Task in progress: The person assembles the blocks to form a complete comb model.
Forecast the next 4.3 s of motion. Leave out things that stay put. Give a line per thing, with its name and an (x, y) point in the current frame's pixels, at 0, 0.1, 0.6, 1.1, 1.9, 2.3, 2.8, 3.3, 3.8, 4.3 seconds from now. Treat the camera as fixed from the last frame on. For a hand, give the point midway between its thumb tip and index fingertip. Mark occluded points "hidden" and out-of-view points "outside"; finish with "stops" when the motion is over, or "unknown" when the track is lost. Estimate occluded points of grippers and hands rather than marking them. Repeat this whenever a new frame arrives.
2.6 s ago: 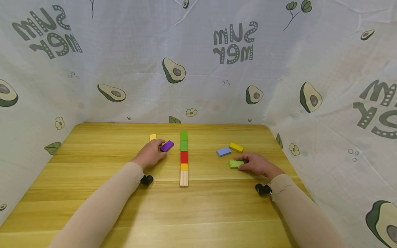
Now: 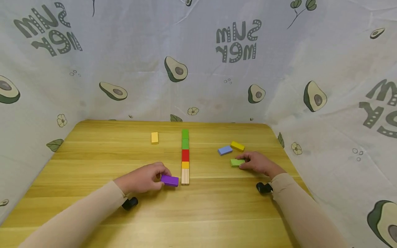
purple block: (170, 180) (171, 185) (175, 194) (177, 196) (180, 197) (181, 196) (183, 193) stops
left hand: (172, 183) (174, 187) (181, 197) (183, 201) (188, 199) (189, 198) stops

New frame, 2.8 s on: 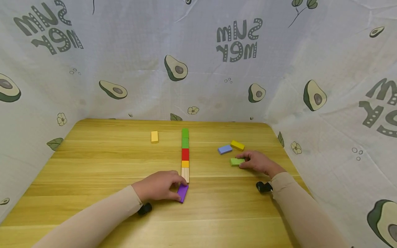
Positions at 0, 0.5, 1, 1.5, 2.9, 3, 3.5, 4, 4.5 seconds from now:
left hand: (191, 195) (191, 196) (190, 197) (191, 197) (192, 187) (192, 185) (192, 177) (193, 174) unknown

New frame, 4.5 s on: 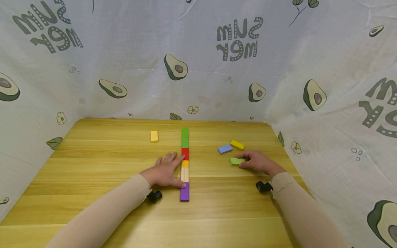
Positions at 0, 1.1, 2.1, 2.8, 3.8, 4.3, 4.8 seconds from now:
light green block: (238, 161) (238, 161) (221, 141) (206, 130) (196, 131) stops
right hand: (245, 163) (245, 162) (228, 142) (213, 131) (204, 130) stops

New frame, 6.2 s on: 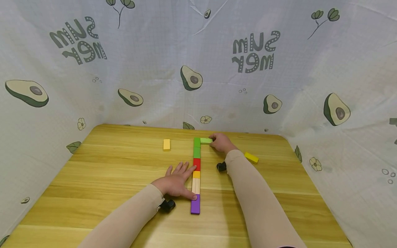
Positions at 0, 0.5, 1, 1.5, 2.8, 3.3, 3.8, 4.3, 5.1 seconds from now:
right hand: (217, 142) (217, 142) (217, 141) (217, 141) (263, 159) (263, 160) (263, 160) (263, 161) (264, 157)

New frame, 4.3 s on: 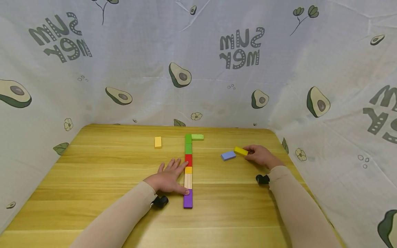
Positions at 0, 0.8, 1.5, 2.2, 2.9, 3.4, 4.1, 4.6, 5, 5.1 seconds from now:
bright yellow block: (241, 152) (242, 149) (218, 142) (205, 143) (201, 144) (198, 144) stops
right hand: (252, 154) (253, 151) (229, 144) (216, 144) (212, 144) (209, 145) stops

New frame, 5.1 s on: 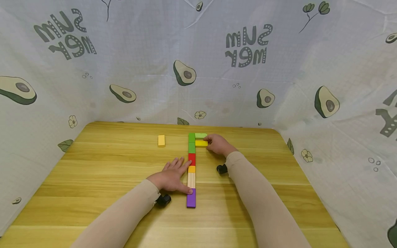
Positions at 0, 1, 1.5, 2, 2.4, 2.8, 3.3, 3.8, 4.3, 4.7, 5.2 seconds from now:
light blue block: (232, 156) (232, 156) (233, 155) (233, 156) (233, 156) (233, 155) (233, 155) (232, 156) (216, 155) (206, 154) (203, 154)
right hand: (212, 145) (237, 147) (242, 154) (243, 156) (243, 156) (243, 155) (243, 155) (243, 156) (227, 156) (217, 156) (213, 157)

